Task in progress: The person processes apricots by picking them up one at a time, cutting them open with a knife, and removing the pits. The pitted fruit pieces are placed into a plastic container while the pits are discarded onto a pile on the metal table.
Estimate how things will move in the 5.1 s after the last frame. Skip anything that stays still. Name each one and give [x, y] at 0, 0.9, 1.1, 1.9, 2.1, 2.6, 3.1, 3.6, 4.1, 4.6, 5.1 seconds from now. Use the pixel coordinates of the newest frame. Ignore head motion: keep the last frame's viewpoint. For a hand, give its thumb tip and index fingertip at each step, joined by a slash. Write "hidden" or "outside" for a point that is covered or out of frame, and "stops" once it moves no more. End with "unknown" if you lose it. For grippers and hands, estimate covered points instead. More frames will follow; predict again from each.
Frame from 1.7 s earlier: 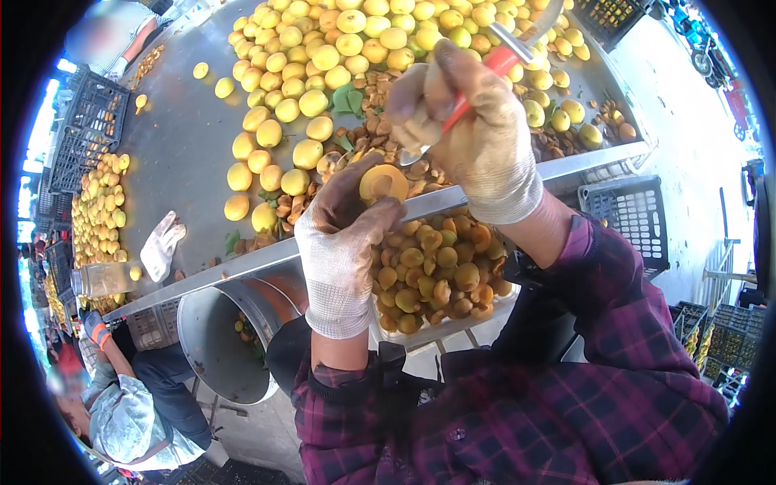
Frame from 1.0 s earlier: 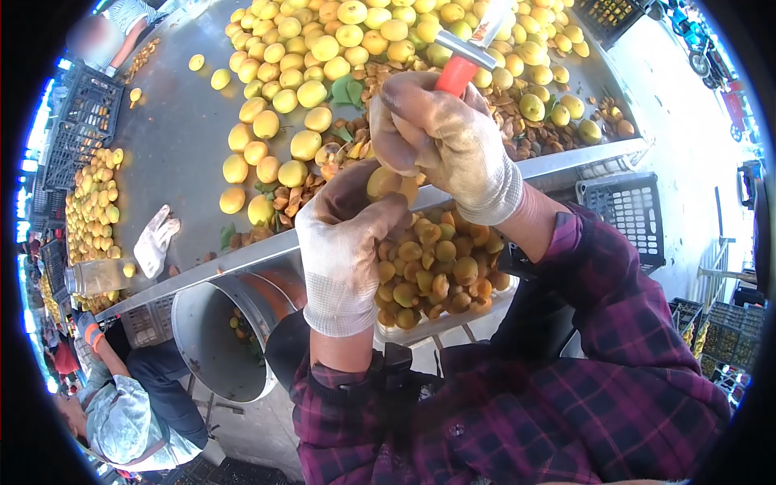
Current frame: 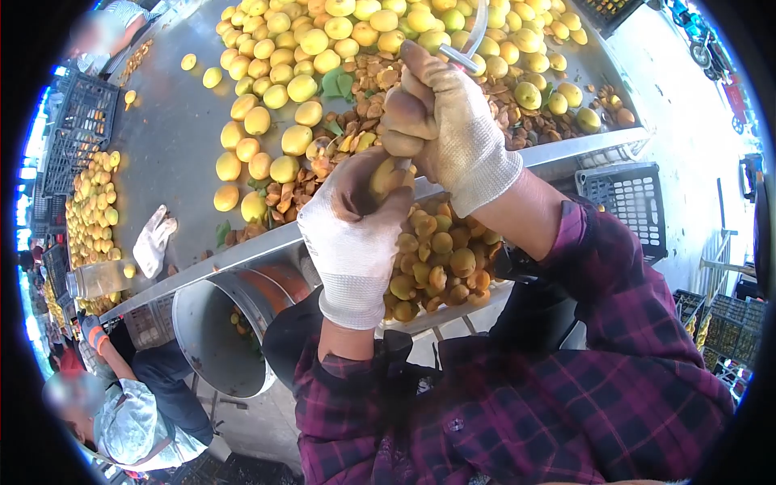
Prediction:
red-handled curved knife: [460, 61] [378, 139] [409, 76] [281, 104] [232, 143] [258, 112] [328, 145] [374, 171] [357, 191] [321, 208] [346, 197]
cut orange apricot: [388, 178] [370, 174] [377, 181] hidden hidden hidden hidden hidden hidden hidden hidden
orange apricot: [247, 149] [247, 149] [247, 149] [247, 149] [247, 152] [258, 139] [302, 173] [308, 188] [301, 195] [287, 192] [266, 187]
left hand: [399, 188]/[384, 153] [387, 181]/[362, 144] [385, 193]/[362, 160] [405, 245]/[388, 216] [378, 242]/[362, 212] [240, 209]/[236, 175] [292, 201]/[255, 146] [298, 214]/[276, 150] [288, 212]/[264, 159] [272, 186]/[266, 152] [242, 196]/[233, 153]
right hand: [411, 58]/[432, 87] [369, 170]/[378, 154] [375, 119]/[386, 102] [271, 138]/[291, 107] [234, 164]/[245, 133] [244, 171]/[236, 118] [318, 158]/[346, 166] [368, 195]/[374, 171] [350, 216]/[355, 195] [311, 233]/[316, 205] [338, 224]/[369, 238]

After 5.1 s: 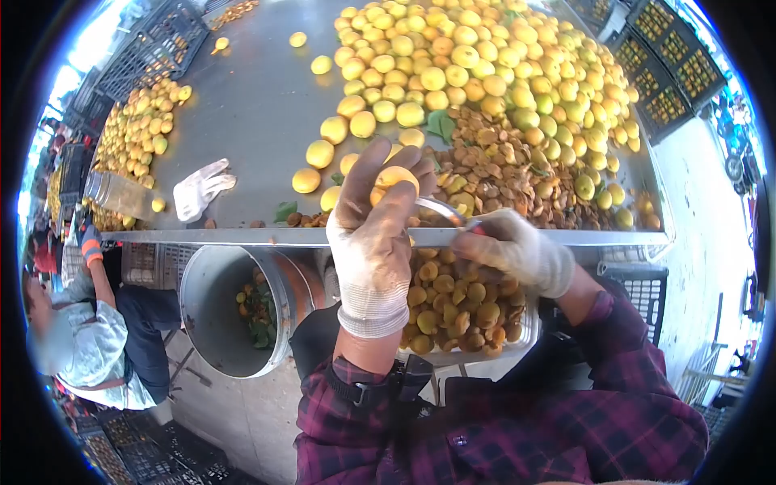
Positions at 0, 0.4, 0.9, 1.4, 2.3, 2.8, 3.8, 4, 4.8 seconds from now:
red-handled curved knife: [461, 222] [469, 166] [476, 172] [556, 128] [540, 160] [579, 134] [358, 140] [344, 136] [552, 193]
orange apricot: [395, 187] [425, 206] [431, 204] [427, 206] [463, 205] [469, 207] hidden hidden hidden
yellow-orange apricot: [349, 164] [349, 164] [349, 164] [349, 164] [349, 164] [349, 164] [351, 165] [350, 156] [511, 190]
left hand: [403, 184]/[389, 145] [442, 228]/[421, 161] [438, 221]/[430, 163] [440, 219]/[427, 179] [483, 210]/[470, 177] [467, 189]/[458, 169] [485, 263]/[478, 233] [458, 247]/[453, 220] [528, 210]/[521, 178]
right hand: [454, 240]/[461, 262] [449, 213]/[446, 187] [454, 193]/[453, 186] [531, 116]/[507, 128] [534, 126]/[522, 142] [576, 118]/[545, 142] [346, 170]/[369, 141] [336, 172]/[358, 144] [529, 239]/[545, 157]

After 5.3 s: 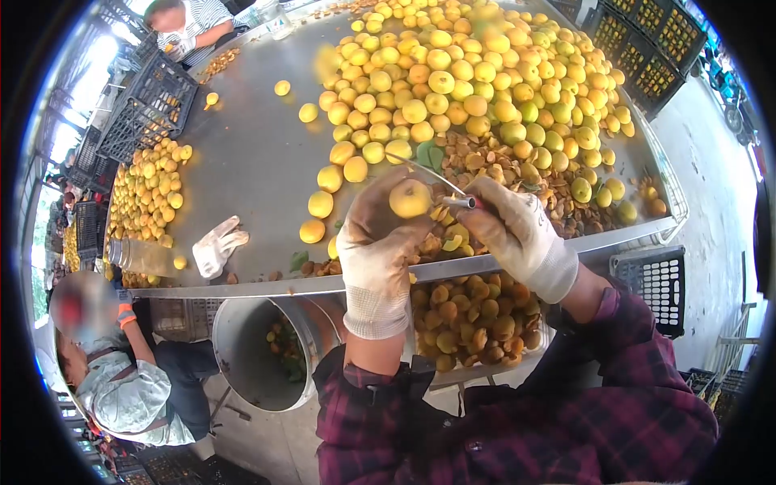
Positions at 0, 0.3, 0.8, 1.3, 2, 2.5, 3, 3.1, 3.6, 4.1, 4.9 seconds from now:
red-handled curved knife: [463, 201] [458, 212] [267, 115] [492, 164] [440, 228] [439, 223] [463, 171] [450, 201] [444, 228] [423, 240] [421, 237]
yellow-orange apricot: [410, 199] [391, 208] [332, 226] [327, 230] [403, 218] [402, 218] [402, 219] [400, 220] [381, 218] [384, 219] [406, 228]
left hand: [424, 222]/[406, 173] [410, 230]/[380, 183] [350, 234]/[327, 207] [349, 241]/[320, 202] [415, 229]/[395, 184] [414, 245]/[407, 206] [420, 235]/[393, 199] [417, 235]/[390, 198] [397, 236]/[372, 198] [391, 224]/[379, 208] [388, 215]/[400, 221]
right hand: [469, 219]/[468, 189] [459, 236]/[456, 209] [269, 112]/[284, 153] [495, 184]/[482, 170] [448, 232]/[414, 197] [429, 238]/[424, 206] [456, 186]/[467, 177] [450, 217]/[452, 211] [443, 241]/[443, 232] [416, 255]/[423, 249] [416, 255]/[416, 267]

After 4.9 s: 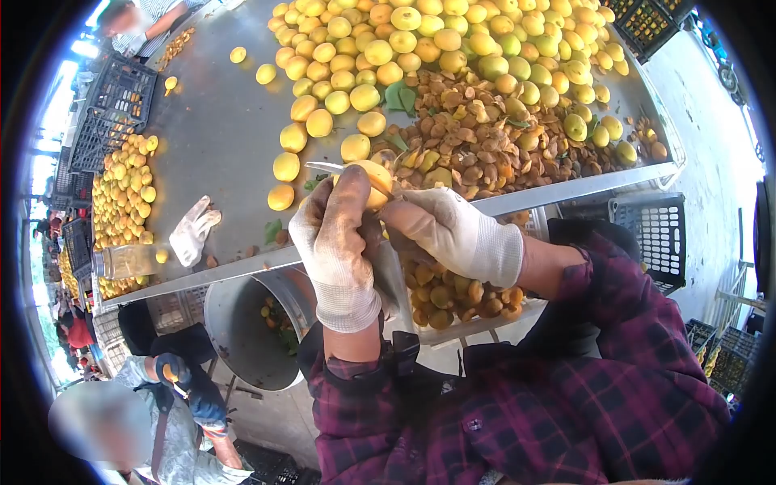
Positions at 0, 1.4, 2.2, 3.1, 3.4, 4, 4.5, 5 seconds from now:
red-handled curved knife: [390, 192] [453, 124] [471, 166] [578, 106] [550, 93] [510, 78] [447, 224] [425, 232]
yellow-orange apricot: [367, 184] [415, 178] [433, 199] [457, 199] [453, 198] [455, 190] hidden hidden
left hand: [345, 171]/[363, 176] [420, 193]/[402, 158] [449, 211]/[434, 169] [479, 209]/[461, 178] [475, 212]/[457, 186] [478, 192]/[452, 166] [462, 223]/[451, 189] [447, 238]/[444, 213]
right hand: [384, 214]/[389, 227] [445, 137]/[437, 172] [454, 204]/[448, 170] [559, 79]/[527, 154] [517, 74]/[510, 142] [481, 102]/[463, 108] [458, 216]/[444, 197] [443, 219]/[431, 197]

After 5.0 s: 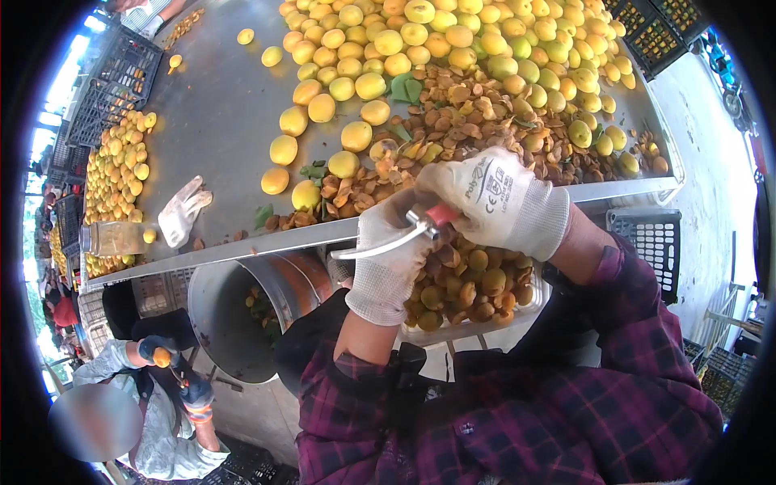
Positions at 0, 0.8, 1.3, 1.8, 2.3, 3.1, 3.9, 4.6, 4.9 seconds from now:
red-handled curved knife: [426, 223] [358, 107] [471, 120] [468, 133] [481, 196] [462, 211] [424, 215] [426, 228] [499, 169]
yellow apricot: [376, 113] [366, 112] [439, 165] [408, 167] [396, 176] [388, 196] [393, 199] [401, 207] [345, 196]
left hand: [448, 230]/[446, 204] [455, 248]/[439, 210] [416, 184]/[429, 143] [431, 195]/[396, 140] [414, 198]/[380, 152] [404, 218]/[375, 172] [387, 196]/[382, 185] [386, 217]/[395, 183] [350, 207]/[336, 163]
right hand: [445, 210]/[434, 186] [375, 128]/[366, 96] [467, 203]/[427, 136] [436, 173]/[427, 150] [476, 221]/[480, 198] [453, 235]/[475, 226] [410, 243]/[421, 235] [427, 249]/[427, 274] [494, 207]/[473, 200]

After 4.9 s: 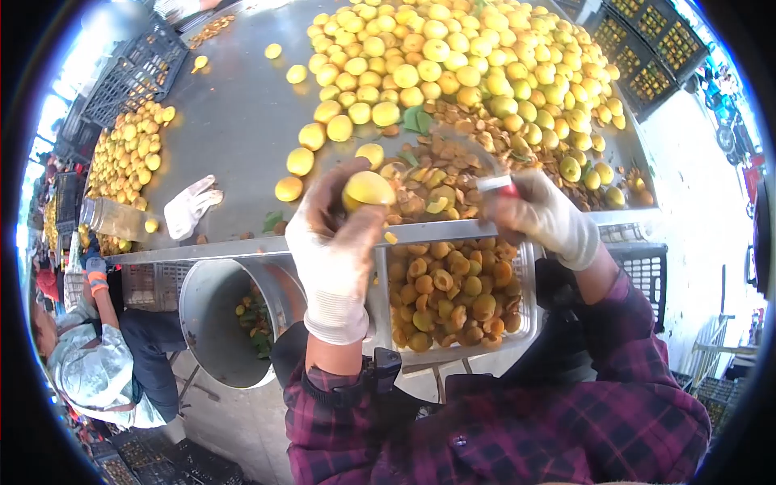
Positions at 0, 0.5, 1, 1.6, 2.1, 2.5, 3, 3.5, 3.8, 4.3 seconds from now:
red-handled curved knife: [497, 184] [495, 157] [612, 151] [569, 156] [536, 144] [557, 133] [469, 168] [422, 116] [356, 133] [450, 153]
yellow apricot: [369, 194] [425, 216] [452, 213] [464, 214] [466, 212] [475, 215] [453, 193] hidden hidden hidden
yellow apricot: [370, 155] [370, 155] [370, 155] [370, 155] [370, 155] [370, 155] [370, 155] [370, 155] [361, 154] [432, 175]
left hand: [372, 204]/[362, 168] [420, 221]/[413, 173] [467, 224]/[452, 180] [483, 226]/[473, 185] [480, 228]/[472, 179] [477, 201]/[470, 179] [448, 214]/[427, 171] [492, 258]/[480, 215] [467, 254]/[458, 212] [433, 203]/[414, 150]
right hand: [492, 213]/[474, 212] [482, 185]/[471, 216] [589, 132]/[561, 188] [536, 126]/[525, 197] [520, 127]/[510, 166] [534, 112]/[528, 144] [451, 199]/[463, 193] [404, 137]/[433, 137] [353, 163]/[383, 146] [438, 200]/[441, 134]

